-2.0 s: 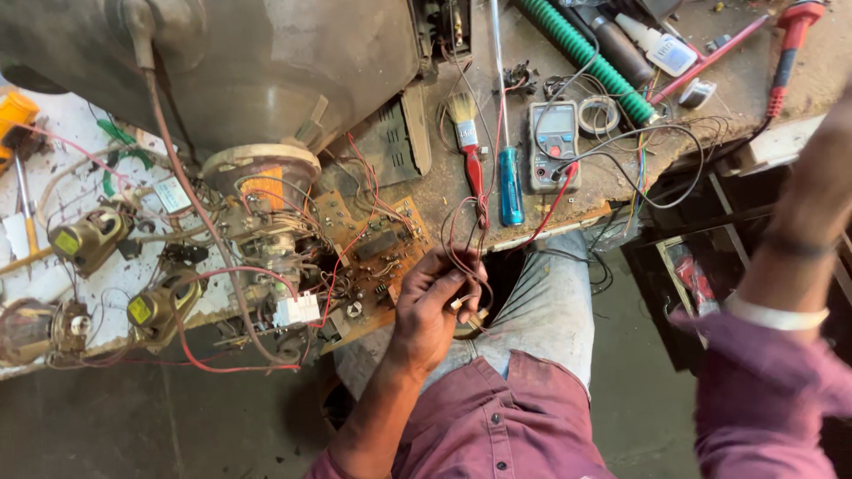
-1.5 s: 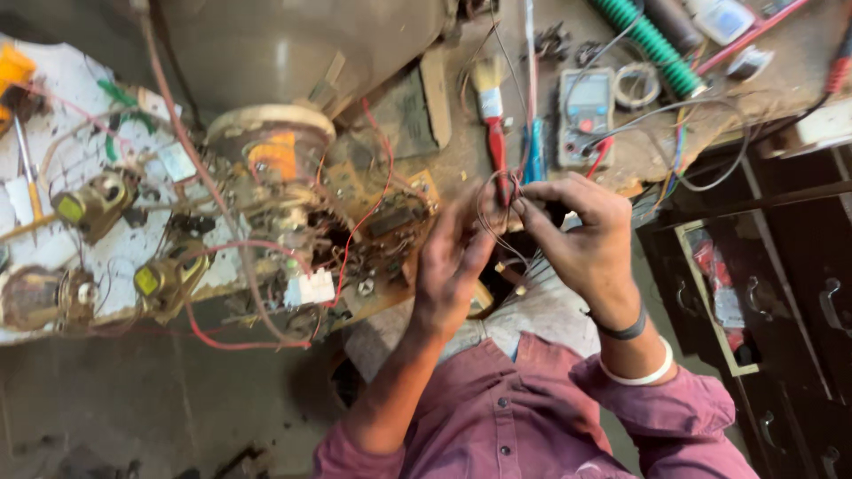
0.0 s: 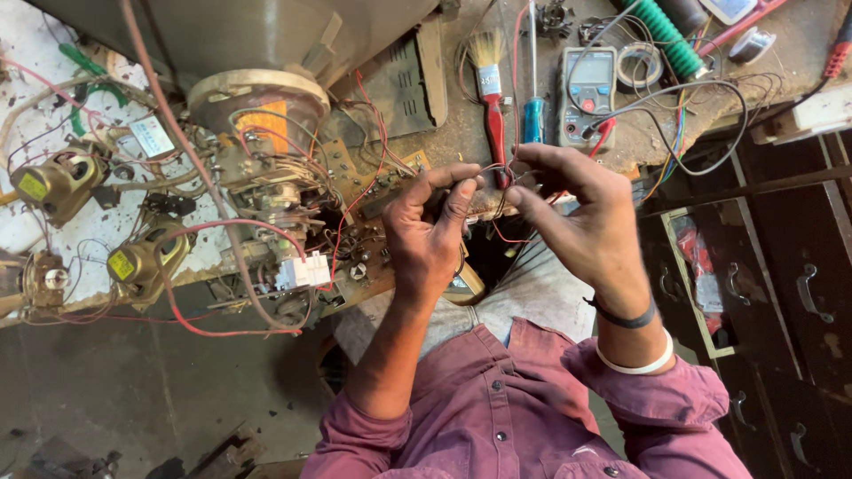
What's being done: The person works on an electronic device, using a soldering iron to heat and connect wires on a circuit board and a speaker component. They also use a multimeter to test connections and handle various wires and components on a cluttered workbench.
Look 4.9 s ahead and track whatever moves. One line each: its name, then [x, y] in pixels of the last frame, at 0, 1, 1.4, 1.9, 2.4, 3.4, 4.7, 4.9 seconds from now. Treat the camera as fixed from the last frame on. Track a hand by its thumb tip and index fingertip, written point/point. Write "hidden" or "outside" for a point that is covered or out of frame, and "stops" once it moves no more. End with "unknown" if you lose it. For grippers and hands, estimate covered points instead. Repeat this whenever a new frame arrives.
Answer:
thin red and black wires with connector: [495, 184] [510, 176] [511, 169] [511, 158] [512, 163] [508, 153] [520, 164] [511, 157]
left hand: [471, 183]/[471, 168] [496, 186]/[495, 164] [498, 172]/[503, 161] [500, 149]/[504, 140] [497, 159]/[498, 127] [498, 155]/[501, 145] [501, 163]/[506, 145] [499, 162]/[503, 141]
right hand: [518, 192]/[525, 155] [517, 196]/[522, 160] [517, 185]/[523, 168] [524, 174]/[521, 164] [548, 162]/[534, 156] [525, 147]/[520, 154] [541, 157]/[547, 151] [520, 169]/[526, 155]

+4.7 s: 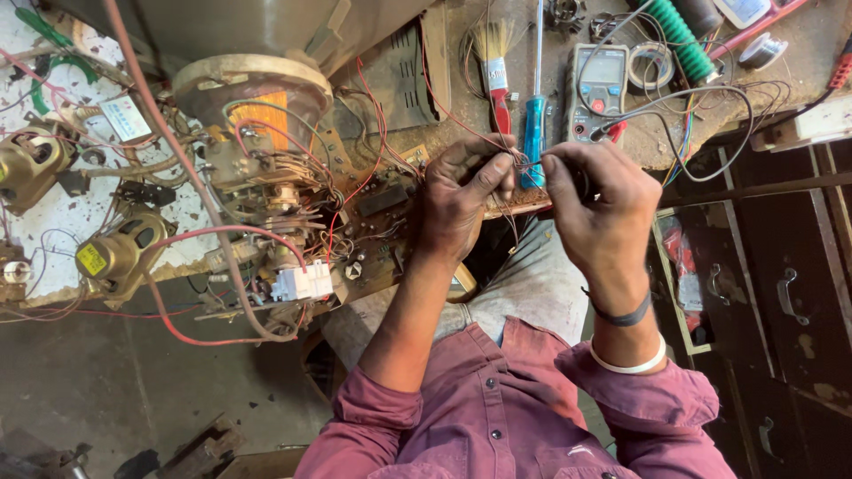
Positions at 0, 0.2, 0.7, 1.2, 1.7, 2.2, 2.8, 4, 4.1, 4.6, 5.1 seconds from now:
thin red and black wires with connector: [524, 164] [516, 156] [515, 158] [518, 159] [528, 164] [522, 156] [506, 145] [534, 156] [536, 154] [533, 177] [555, 175]
left hand: [505, 161]/[510, 143] [503, 160]/[507, 139] [505, 159]/[503, 136] [506, 161]/[505, 139] [511, 165]/[509, 142] [507, 158]/[512, 142] [496, 152]/[503, 135] [481, 177]/[481, 161] [476, 185]/[478, 162] [517, 188]/[518, 148] [510, 180]/[504, 151]
right hand: [548, 157]/[555, 152] [526, 169]/[533, 156] [530, 170]/[536, 160] [535, 183]/[536, 165] [558, 184]/[559, 171] [540, 164]/[546, 147] [510, 173]/[520, 153] [583, 150]/[574, 149] [590, 146]/[578, 145] [532, 208]/[546, 183] [579, 168]/[576, 155]

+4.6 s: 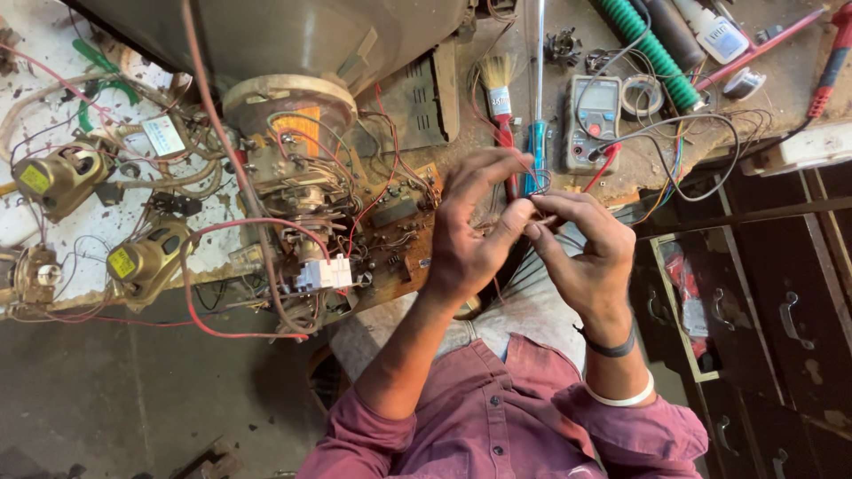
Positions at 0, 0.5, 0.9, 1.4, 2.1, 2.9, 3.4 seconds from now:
thin red and black wires with connector: [535, 193] [555, 193] [550, 194] [531, 200] [500, 226] [483, 242] [519, 230]
left hand: [520, 203]/[520, 165] [514, 197]/[508, 170] [537, 211]/[494, 146] [479, 285]/[491, 270] [486, 284]/[497, 274] [422, 351]/[435, 340] [501, 399]/[513, 407]
right hand: [534, 223]/[548, 200] [578, 186]/[575, 175] [561, 199]/[567, 191] [594, 172]/[603, 167] [519, 216]/[514, 180] [539, 206]/[546, 187] [526, 207]/[535, 195]

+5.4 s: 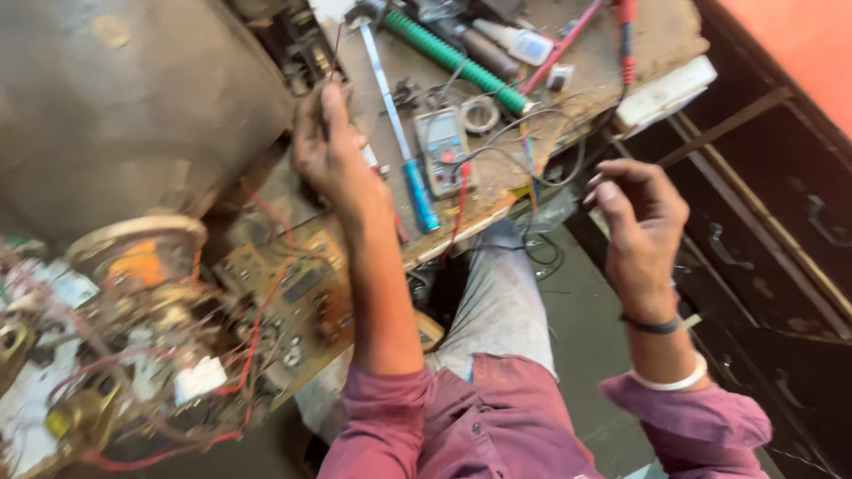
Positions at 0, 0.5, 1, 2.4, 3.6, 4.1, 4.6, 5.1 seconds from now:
red-handled soldering iron: [627, 29] [627, 29] [627, 29] [627, 29] [632, 1] [610, 135] [583, 237] [444, 113]
thin red and black wires with connector: [335, 60] hidden hidden [430, 262] [344, 100] [340, 107] stops
round yellow flux tin: hidden hidden [718, 115] [461, 255] [378, 178] stops
left hand: [326, 94]/[332, 80] [310, 171]/[312, 171] [375, 230]/[365, 222] [415, 288]/[400, 285] [315, 88]/[320, 78] [314, 90]/[324, 81] [315, 85]/[324, 78] [313, 83]/[326, 75]

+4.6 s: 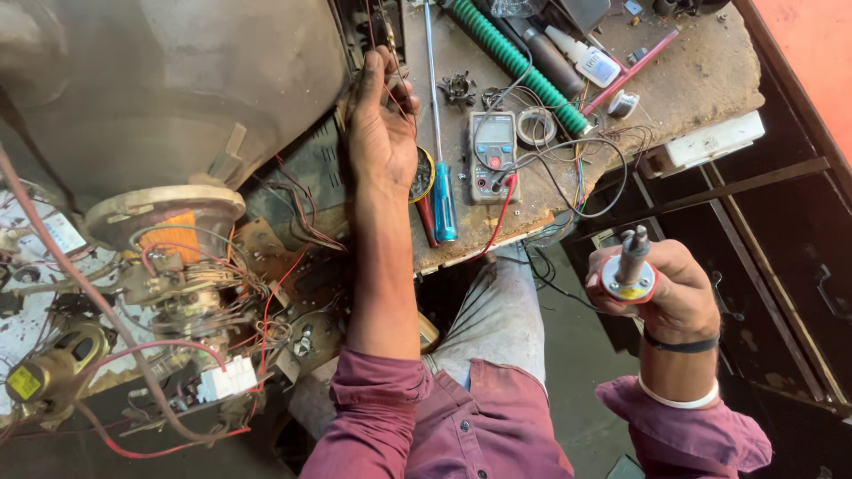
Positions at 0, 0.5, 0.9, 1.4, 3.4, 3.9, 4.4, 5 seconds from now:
red-handled soldering iron: [628, 277] [514, 126] [486, 58] hidden [671, 112] [717, 102] [700, 76] hidden
thin red and black wires with connector: [397, 90] [397, 95] [393, 82] [405, 101] hidden [401, 101] [394, 97] [371, 92]
right hand: [653, 276]/[602, 279] [522, 144]/[522, 118] [500, 72]/[497, 60] [529, 64]/[537, 74] [667, 158]/[663, 135] [709, 144]/[725, 101] [646, 92]/[646, 71] [630, 88]/[626, 76]

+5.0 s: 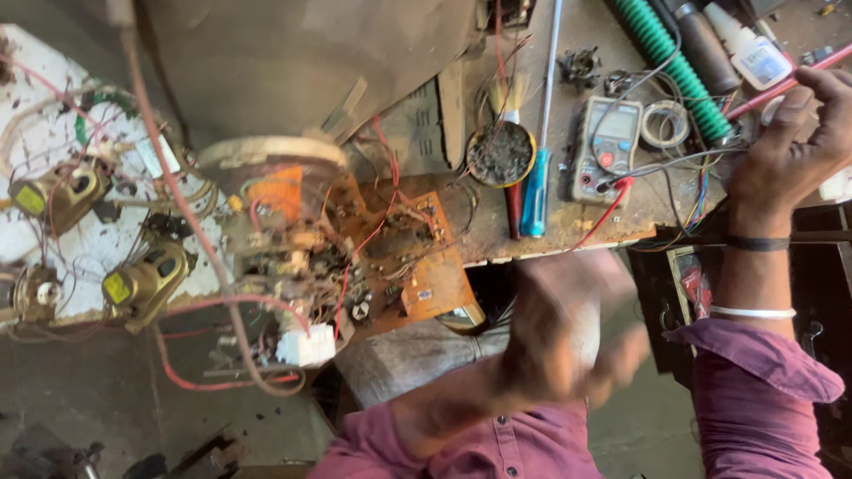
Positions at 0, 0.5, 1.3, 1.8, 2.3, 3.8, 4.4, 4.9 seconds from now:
thin red and black wires with connector: [501, 60] [445, 228] [456, 221] [601, 247] [481, 280] hidden hidden hidden
left hand: [623, 327]/[592, 274] [446, 318]/[428, 285] [458, 322]/[440, 317] [325, 337]/[320, 329] [336, 352]/[331, 352] [343, 338]/[340, 341] stops
right hand: [801, 96]/[797, 79] [499, 255]/[481, 241] [440, 297]/[420, 278] [690, 282]/[708, 241] [477, 328]/[477, 321] [378, 185]/[372, 169] [361, 176]/[363, 175] [393, 172]/[402, 158]

